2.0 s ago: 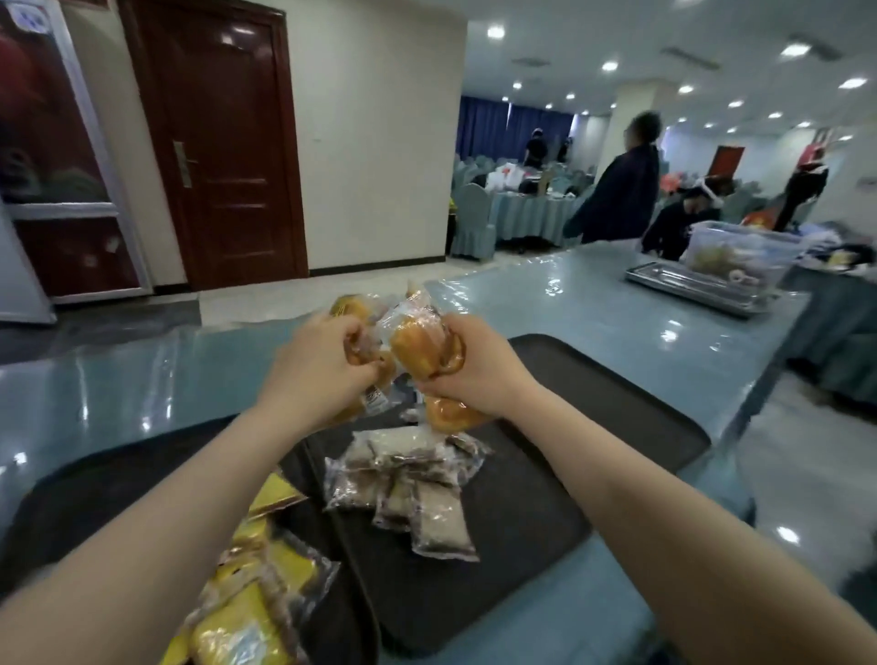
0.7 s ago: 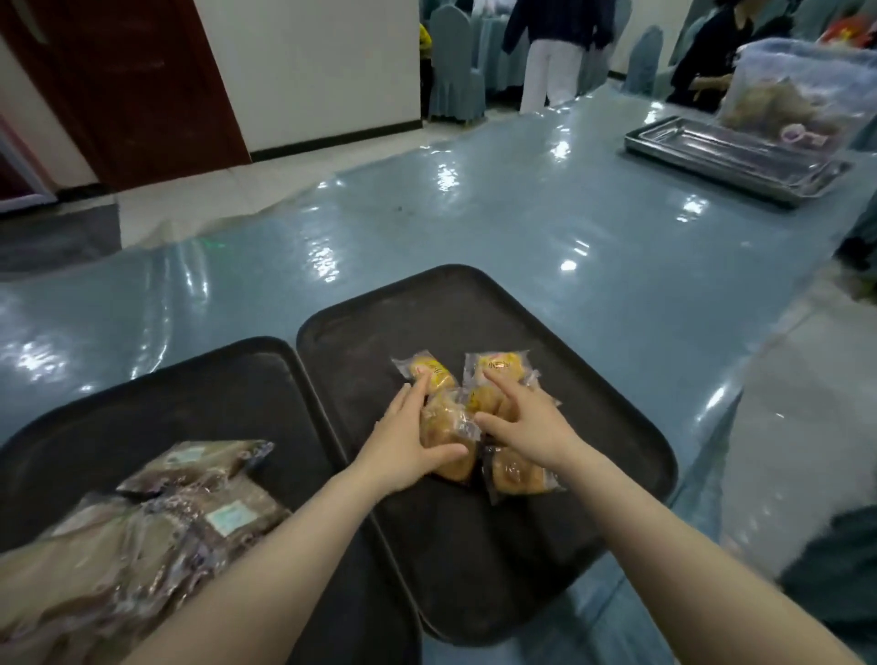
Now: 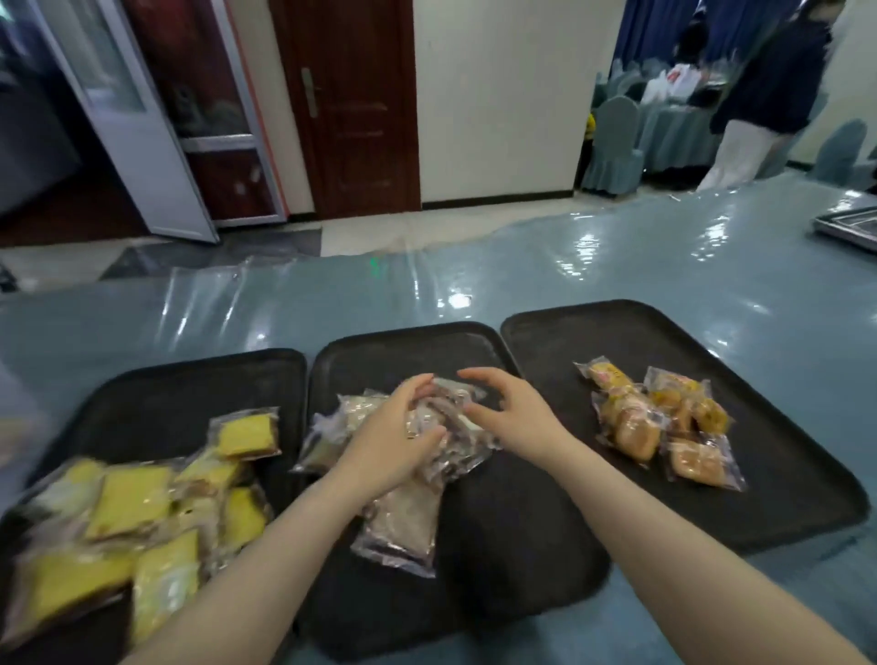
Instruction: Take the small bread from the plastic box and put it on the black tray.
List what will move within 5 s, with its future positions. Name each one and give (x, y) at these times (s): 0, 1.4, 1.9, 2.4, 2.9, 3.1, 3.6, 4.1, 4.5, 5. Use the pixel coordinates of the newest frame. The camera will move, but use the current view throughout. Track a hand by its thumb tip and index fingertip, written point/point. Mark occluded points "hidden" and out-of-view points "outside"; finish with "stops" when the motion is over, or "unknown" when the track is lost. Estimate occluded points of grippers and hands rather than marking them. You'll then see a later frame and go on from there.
clear plastic box: (11, 432) (11, 432) (5, 480) outside outside outside stops
left hand: (444, 428)/(435, 374) outside outside outside outside outside outside outside outside outside
right hand: (460, 408)/(458, 374) outside outside outside outside outside outside outside outside outside

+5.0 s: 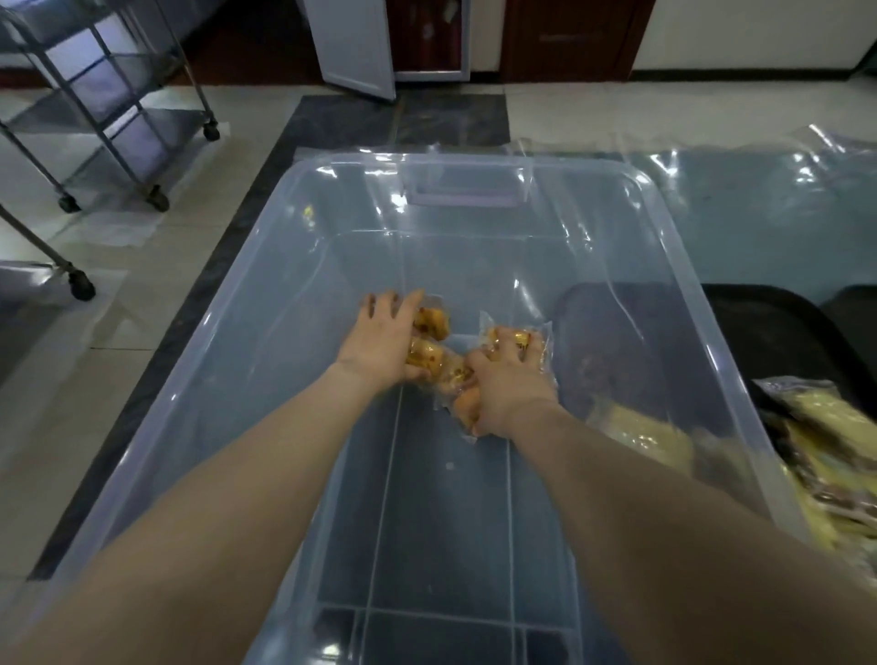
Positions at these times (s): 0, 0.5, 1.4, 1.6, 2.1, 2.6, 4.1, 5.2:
bunch of wrapped small breads: (418, 350) (412, 367) (431, 227) (647, 253) outside outside outside outside
bunch of wrapped small breads: (493, 377) (488, 375) (604, 194) (836, 217) outside outside outside outside
left hand: (426, 374)/(416, 291) (417, 380)/(411, 335) (504, 237)/(435, 116) (842, 291)/(785, 57) unknown
right hand: (478, 425)/(471, 355) (475, 408)/(476, 360) (586, 264)/(638, 148) outside unknown

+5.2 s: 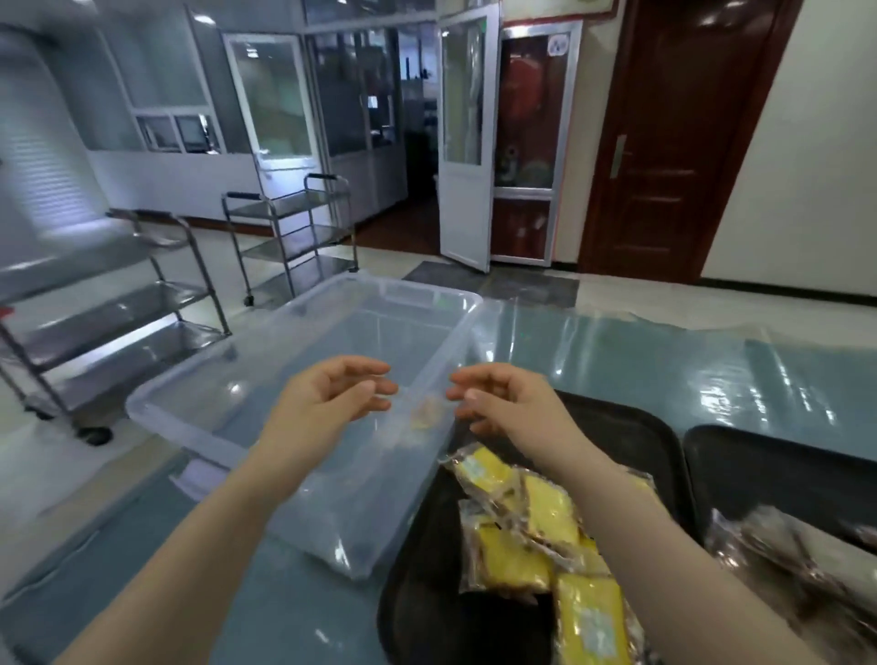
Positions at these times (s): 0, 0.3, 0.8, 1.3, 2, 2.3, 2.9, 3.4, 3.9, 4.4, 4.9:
clear plastic box: (322, 411) (322, 411) (322, 411) (348, 405) (334, 433) (306, 431) (350, 406) stops
single wrapped small bread: (426, 414) (426, 414) (426, 414) (427, 403) (344, 407) (328, 404) (278, 358) (348, 328) (749, 500) outside outside
left hand: (370, 387)/(386, 374) (287, 332)/(300, 322) (295, 333)/(304, 299) (298, 333)/(307, 304) (232, 353)/(263, 337) (207, 343)/(235, 330) (224, 344)/(242, 310) (339, 315)/(351, 264) (642, 455)/(658, 408) outside outside
right hand: (467, 394)/(453, 382) (375, 346)/(363, 334) (330, 360)/(342, 351) (398, 414)/(411, 398) (343, 407)/(342, 402) (333, 407)/(328, 401) (277, 362)/(280, 347) (347, 321)/(352, 293) (732, 507)/(754, 472) outside outside

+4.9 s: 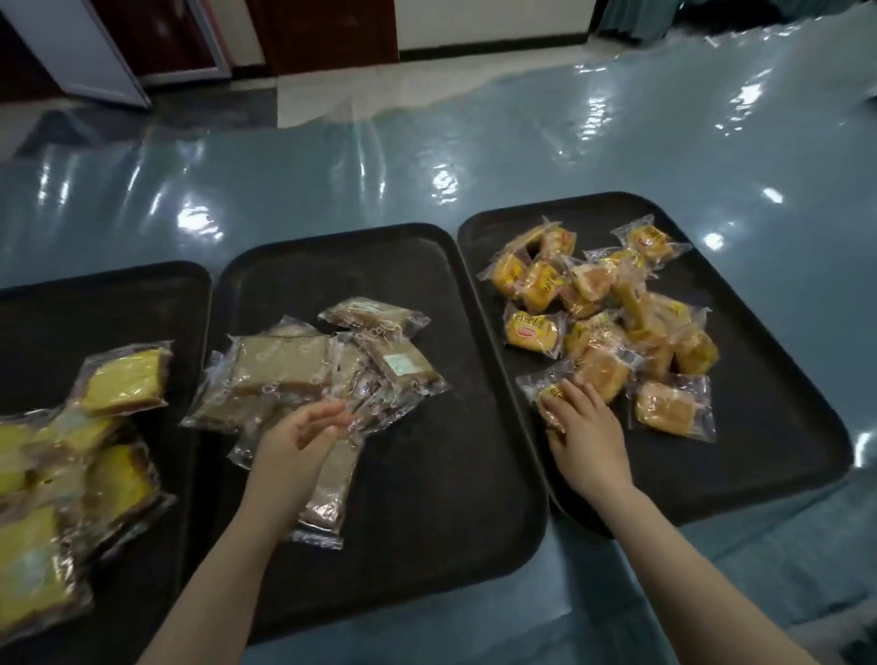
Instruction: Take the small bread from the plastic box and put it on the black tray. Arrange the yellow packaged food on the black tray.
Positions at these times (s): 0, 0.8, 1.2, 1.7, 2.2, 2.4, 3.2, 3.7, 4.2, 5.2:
yellow packaged cake slice: (123, 380) (123, 380) (123, 380) (113, 378) (78, 316) (81, 317) (122, 298) stops
yellow packaged cake slice: (2, 450) (2, 450) (2, 450) (2, 450) (2, 450) (2, 450) (2, 450) (2, 450) (2, 450) outside
yellow packaged cake slice: (68, 432) (68, 432) (68, 432) (68, 432) (68, 432) (68, 432) (68, 432) (68, 432) (71, 421) (88, 389)
left hand: (338, 427)/(347, 406) (186, 504)/(194, 475) (49, 553)/(48, 526) outside outside outside outside (40, 353)/(31, 320) outside (30, 402)/(8, 362)
right hand: (549, 424)/(544, 390) (394, 410)/(380, 393) (263, 410)/(239, 400) (141, 414)/(100, 377) (57, 333)/(74, 329) (69, 339)/(77, 324) (111, 339)/(114, 313) (117, 340)/(111, 313) (74, 399)/(87, 374) (138, 418)/(106, 398)

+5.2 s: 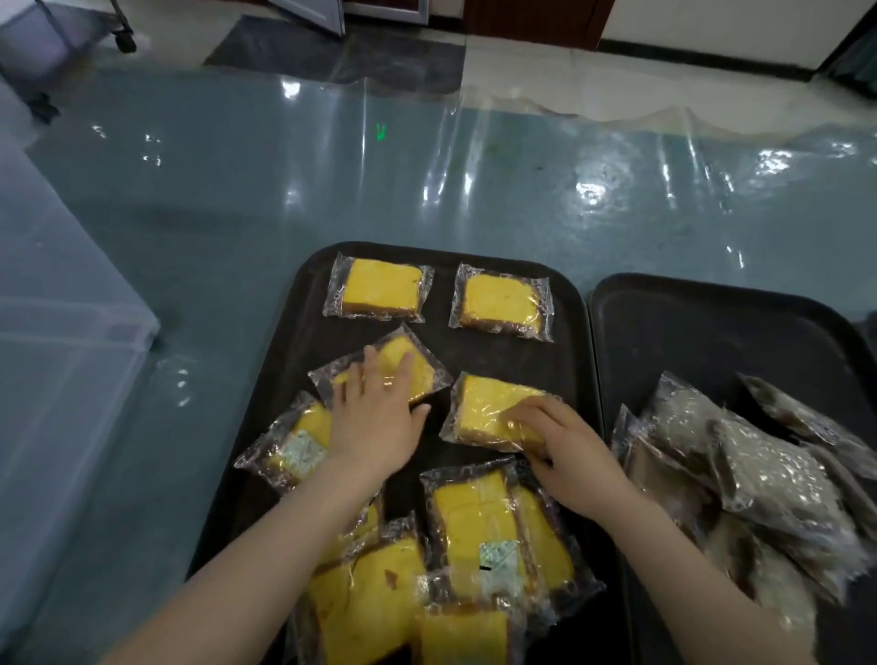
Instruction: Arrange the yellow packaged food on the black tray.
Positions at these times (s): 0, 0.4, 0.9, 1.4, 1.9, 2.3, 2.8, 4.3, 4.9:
yellow packaged cake slice: (384, 373) (373, 351) stops
yellow packaged cake slice: (499, 411) (496, 379) (500, 359) stops
yellow packaged cake slice: (302, 446) (302, 446) (339, 451) (339, 443) (360, 452) (351, 450) (341, 442) stops
yellow packaged cake slice: (480, 528) (480, 528) (480, 528) (506, 510) (509, 424) (526, 444) (513, 445) stops
yellow packaged cake slice: (349, 532) (349, 532) (349, 532) (349, 532) (349, 532) (349, 532) (349, 532) (321, 559) (311, 570)
yellow packaged cake slice: (367, 601) (367, 601) (367, 601) (367, 601) (367, 601) (367, 601) (367, 601) (367, 601) (387, 647)
yellow packaged cake slice: (463, 638) (463, 638) (463, 638) (463, 638) (463, 638) (463, 638) (463, 638) (463, 638) outside
left hand: (423, 398)/(403, 344) (377, 382)/(401, 329) (346, 470)/(317, 402) (329, 427)/(309, 388) (316, 485)/(328, 456) (383, 516)/(394, 457) (365, 525)/(364, 469) (335, 604)/(335, 535) (377, 664)/(345, 580)
right hand: (529, 456)/(504, 422) (498, 413)/(496, 364) (465, 422)/(464, 364) (510, 468)/(532, 455) (560, 425)/(564, 404) (476, 481)/(482, 435) (499, 511)/(489, 461) (552, 597)/(526, 561) outside/(533, 609)

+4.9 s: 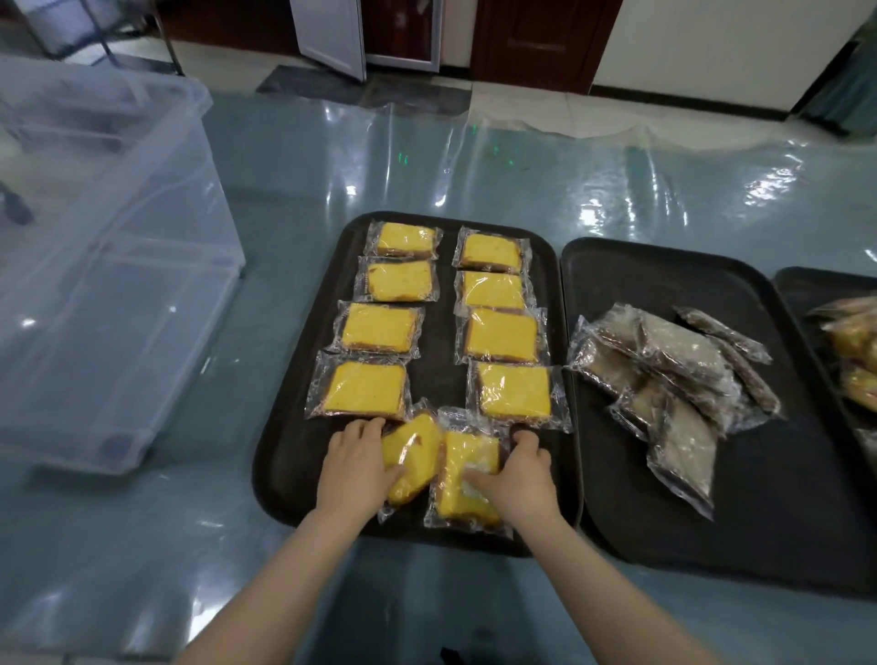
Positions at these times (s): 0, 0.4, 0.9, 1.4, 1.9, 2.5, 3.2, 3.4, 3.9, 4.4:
yellow packaged cake slice: (514, 391) (514, 391) (514, 391) (514, 391) (514, 393) (514, 394) (504, 401) stops
yellow packaged cake slice: (410, 457) (390, 447) (377, 435) (360, 463) (359, 466) (346, 483) (365, 489) stops
yellow packaged cake slice: (467, 474) (500, 485) (510, 443) (500, 477) (496, 486) stops
left hand: (403, 461)/(381, 413) (374, 460)/(385, 419) (344, 460)/(380, 427) (341, 487)/(362, 442) (386, 512)/(387, 447) (377, 451)/(389, 443) (391, 432)/(388, 385) (391, 429)/(388, 385) (399, 429)/(386, 379) (405, 352)/(394, 312)
right hand: (461, 470)/(512, 437) (505, 469)/(506, 457) (522, 465)/(505, 417) (487, 499)/(493, 443) (487, 451)/(495, 413) (489, 431)/(504, 387) (478, 435)/(485, 393) (477, 432)/(480, 394) (473, 436)/(484, 398) (478, 358)/(490, 324)

